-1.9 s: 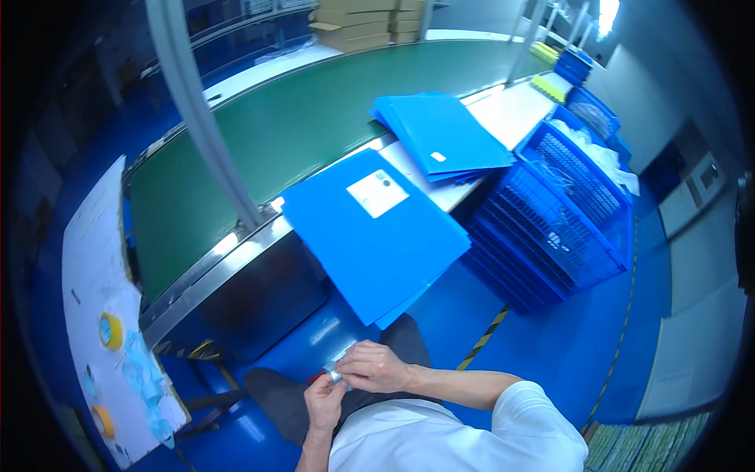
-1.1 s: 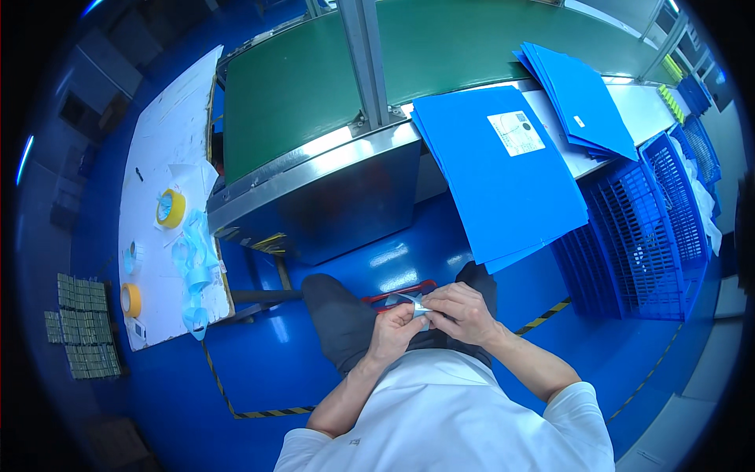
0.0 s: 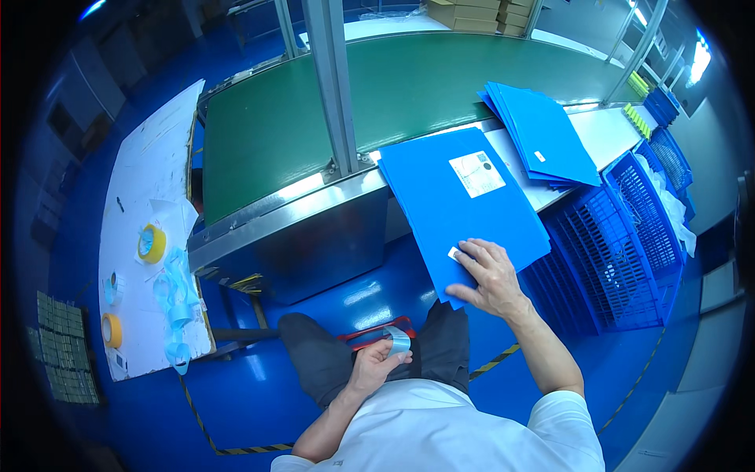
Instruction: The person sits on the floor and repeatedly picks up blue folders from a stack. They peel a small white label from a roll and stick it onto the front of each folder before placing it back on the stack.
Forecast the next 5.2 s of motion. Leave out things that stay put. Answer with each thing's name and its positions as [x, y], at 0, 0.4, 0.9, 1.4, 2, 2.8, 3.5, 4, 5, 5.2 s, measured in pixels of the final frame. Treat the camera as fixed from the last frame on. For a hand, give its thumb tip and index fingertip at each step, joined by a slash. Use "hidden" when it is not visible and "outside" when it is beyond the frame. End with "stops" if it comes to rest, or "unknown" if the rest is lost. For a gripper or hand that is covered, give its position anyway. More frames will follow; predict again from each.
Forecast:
blue folder: [465, 210] [464, 215] [541, 127] [547, 134] [547, 134] [547, 134] [547, 134] [547, 134] hidden hidden
blue folder: hidden hidden [464, 215] [464, 215] [464, 215] [464, 215] [464, 215] [463, 218] [548, 135] [548, 135]
small white label: [454, 254] [454, 265] [509, 200] [544, 152] [544, 152] [544, 152] [544, 152] [544, 152] hidden hidden
small white label: hidden hidden hidden hidden hidden hidden [459, 266] [464, 271] [544, 150] [544, 150]
left hand: [402, 356]/[406, 348] [404, 350]/[407, 342] [398, 346]/[401, 337] [397, 342]/[398, 329] [404, 348]/[405, 327] [405, 362]/[410, 340] [399, 357]/[400, 335] [403, 347]/[401, 326] [402, 346]/[400, 323] [401, 352]/[402, 327]
right hand: [451, 291]/[461, 254] [451, 313]/[459, 266] [571, 206]/[576, 179] [529, 195]/[523, 173] [405, 339]/[402, 320] [418, 335]/[410, 328] [465, 278]/[465, 264] [473, 314]/[470, 272] [438, 323]/[427, 306] [420, 325]/[414, 312]

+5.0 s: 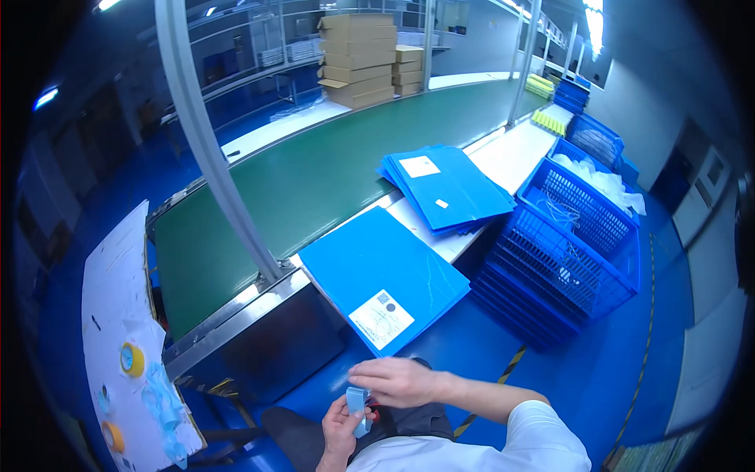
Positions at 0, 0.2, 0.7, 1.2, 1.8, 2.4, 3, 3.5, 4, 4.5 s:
blue folder: [382, 276] [382, 276] [382, 276] [382, 276] [382, 276] [382, 276] [382, 276] [382, 276] [380, 286] [383, 221]
small white label: hidden hidden hidden [348, 396] [349, 401] [351, 402] [359, 392] [388, 340] [412, 293] hidden
left hand: [360, 413]/[353, 394] [360, 418]/[354, 397] [356, 408]/[358, 400] [360, 413]/[361, 398] [360, 413]/[361, 403] [356, 411]/[360, 403] [362, 414]/[366, 404] stops
right hand: [375, 387]/[358, 376] [365, 392]/[354, 383] [365, 388]/[351, 379] [360, 404]/[353, 391] [361, 405]/[353, 397] [363, 410]/[352, 400] [376, 391]/[369, 386] [416, 277]/[415, 272] [428, 349]/[419, 291] [456, 254]/[448, 235]

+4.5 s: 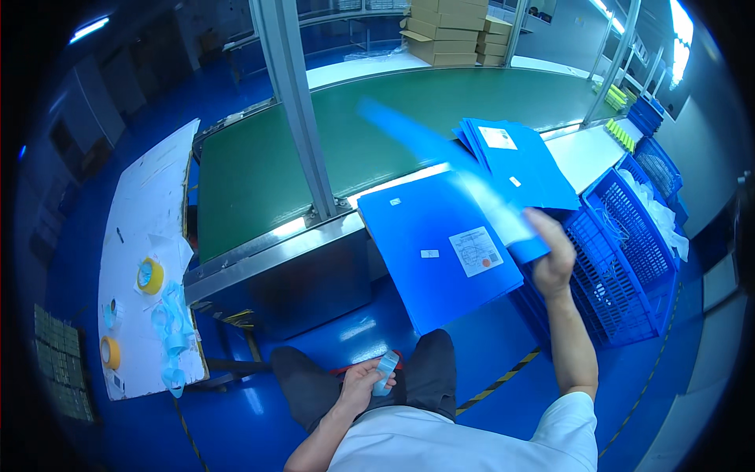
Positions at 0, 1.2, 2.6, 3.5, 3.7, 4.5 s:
blue folder: [466, 183] [526, 169] [526, 169] [526, 169] [526, 169] hidden
blue folder: [436, 248] [436, 248] [436, 248] [452, 247] [479, 170] [520, 164]
small white label: hidden hidden [433, 287] [439, 287] [457, 262] [511, 180]
right hand: [531, 239]/[529, 217] [388, 361]/[378, 351] [440, 296]/[441, 289] [455, 311]/[446, 293] [526, 236]/[525, 217] [399, 362]/[387, 352]

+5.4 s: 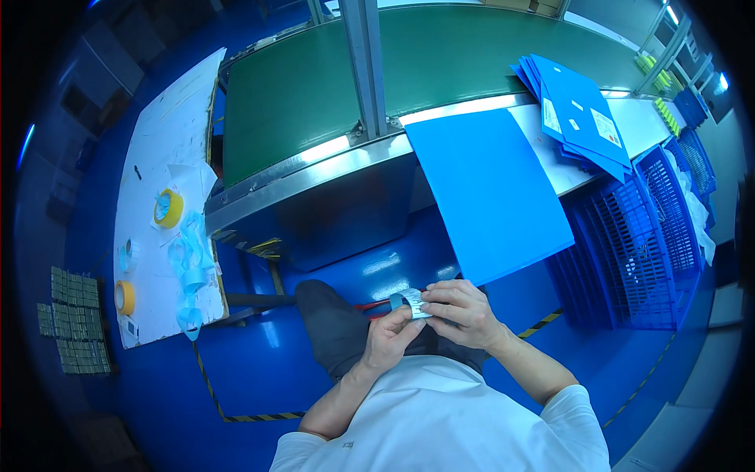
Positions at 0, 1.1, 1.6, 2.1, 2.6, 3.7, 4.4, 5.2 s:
light blue label backing strip: [412, 303] [426, 309] [451, 294] [433, 297] [423, 286] [428, 304] [424, 303] [397, 297]
blue folder: [490, 192] [490, 192] [502, 174] [508, 153] [585, 107] stops
small white label: [420, 309] [478, 239] [481, 213] [532, 163] [570, 123] stops
small white label: hidden hidden hidden hidden [423, 267] hidden [426, 299] [483, 240]
left hand: [419, 323]/[426, 313] [427, 315]/[432, 307] [454, 295]/[458, 290] [436, 300]/[440, 291] [422, 295]/[427, 278] [429, 310]/[438, 299] [428, 314]/[435, 303] [394, 300]/[395, 288]
right hand: [432, 319]/[427, 308] [479, 285]/[483, 239] [494, 248]/[491, 223] [569, 224]/[574, 209] [570, 147]/[570, 130] [437, 311]/[431, 292] [440, 306]/[434, 297] [489, 302]/[487, 239]

